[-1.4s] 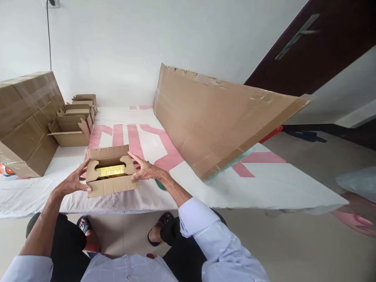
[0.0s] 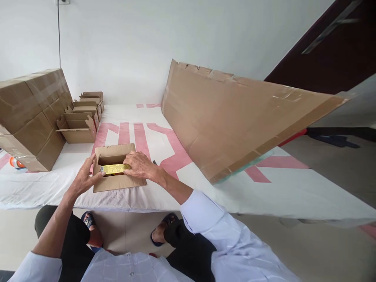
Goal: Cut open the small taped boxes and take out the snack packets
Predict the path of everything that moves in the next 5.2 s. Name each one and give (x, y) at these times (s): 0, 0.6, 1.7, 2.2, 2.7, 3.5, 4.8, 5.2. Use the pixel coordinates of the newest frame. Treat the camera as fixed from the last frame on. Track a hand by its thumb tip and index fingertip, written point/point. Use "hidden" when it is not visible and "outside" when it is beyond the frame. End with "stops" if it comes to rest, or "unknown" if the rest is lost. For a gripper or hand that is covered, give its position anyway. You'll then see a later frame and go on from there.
yellow snack packet: (115, 168) (116, 169) (117, 162) (116, 159) (117, 160) (119, 162) (103, 137) (104, 133)
left hand: (102, 173)/(97, 153) (103, 177)/(95, 165) (108, 182)/(98, 163) (105, 171)/(98, 156) (107, 170)/(104, 150) (107, 169)/(108, 159) (99, 148)/(101, 148) (98, 146)/(100, 142)
right hand: (126, 170)/(126, 169) (126, 176)/(128, 170) (128, 160)/(126, 157) (126, 154)/(124, 154) (128, 157)/(124, 154) (128, 163)/(127, 158) (112, 148)/(113, 139) (110, 141)/(110, 137)

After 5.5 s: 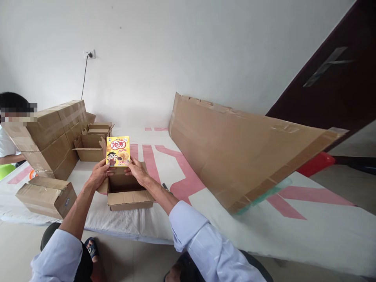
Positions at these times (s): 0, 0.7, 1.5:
right hand: (123, 159)/(123, 154) (126, 158)/(126, 152) (140, 162)/(143, 147)

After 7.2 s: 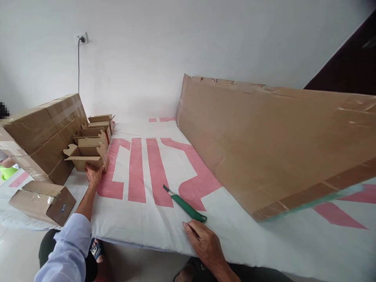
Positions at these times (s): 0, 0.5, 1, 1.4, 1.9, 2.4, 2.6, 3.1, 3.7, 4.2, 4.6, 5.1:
small cardboard box: (88, 155) (91, 149) (91, 146) (92, 144) (92, 143) (91, 148) stops
small cardboard box: (43, 203) (43, 203) (43, 203) (43, 203) (43, 203) (43, 203) (43, 203) (43, 203) (53, 202) (98, 200) (113, 199) (118, 198)
left hand: (103, 166)/(87, 161) (104, 160)/(91, 157) (105, 156)/(91, 153) (105, 154)/(92, 151) (104, 153)/(93, 151) unknown
right hand: (184, 223)/(189, 235) (184, 222)/(189, 234) (185, 222)/(189, 233) (185, 221)/(189, 233) (186, 219)/(191, 233) (189, 213)/(188, 213) (189, 211)/(190, 206) (188, 214)/(189, 209) (188, 212)/(189, 208) (188, 213)/(189, 209) (188, 212)/(189, 208) (159, 209)/(159, 189)

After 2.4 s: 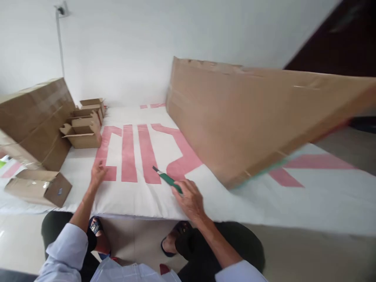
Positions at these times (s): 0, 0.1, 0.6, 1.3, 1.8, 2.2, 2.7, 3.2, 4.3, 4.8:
green utility knife: (168, 180) (170, 181) (168, 182) (168, 181) (168, 181) (168, 181) (169, 184) (169, 184) (171, 176) (116, 172)
small cardboard box: (39, 188) (39, 188) (39, 188) (49, 189) (92, 183) (106, 180) (111, 179) (114, 181) stops
right hand: (173, 186)/(173, 186) (173, 186)/(175, 182) (173, 188)/(174, 185) (173, 187)/(174, 184) (173, 187)/(174, 184) (173, 186)/(174, 183) (148, 185)/(148, 168) (136, 186)/(134, 172) (175, 180)/(175, 183) (126, 174)/(127, 173)

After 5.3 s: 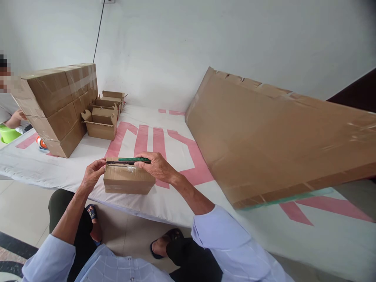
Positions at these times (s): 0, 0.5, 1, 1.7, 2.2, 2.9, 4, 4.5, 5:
green utility knife: (129, 161) (126, 158) (129, 154) (130, 156) (143, 156) (142, 155) (172, 156) (190, 174) (178, 183)
right hand: (135, 163)/(134, 164) (131, 161)/(130, 161) (133, 156)/(134, 158) (132, 158)/(134, 160) (145, 157)/(145, 159) (144, 155)/(146, 158) (172, 156)/(171, 159) (196, 177)/(189, 172) (179, 190)/(178, 184)

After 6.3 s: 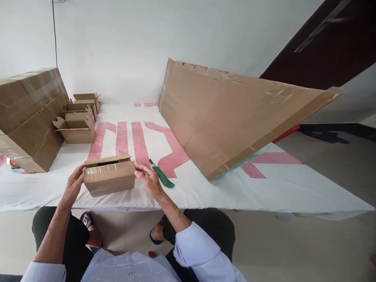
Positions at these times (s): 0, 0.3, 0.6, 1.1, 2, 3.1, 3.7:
left hand: (87, 171)/(88, 164) (88, 171)/(88, 164) (88, 172)/(90, 164) (90, 185)/(90, 161) (86, 182)/(80, 165) (101, 178)/(96, 168) unknown
right hand: (134, 171)/(132, 169) (134, 166)/(133, 167) (133, 168)/(132, 167) (140, 181)/(134, 180) (127, 187)/(126, 161) (122, 180)/(125, 157) (131, 166)/(127, 159)

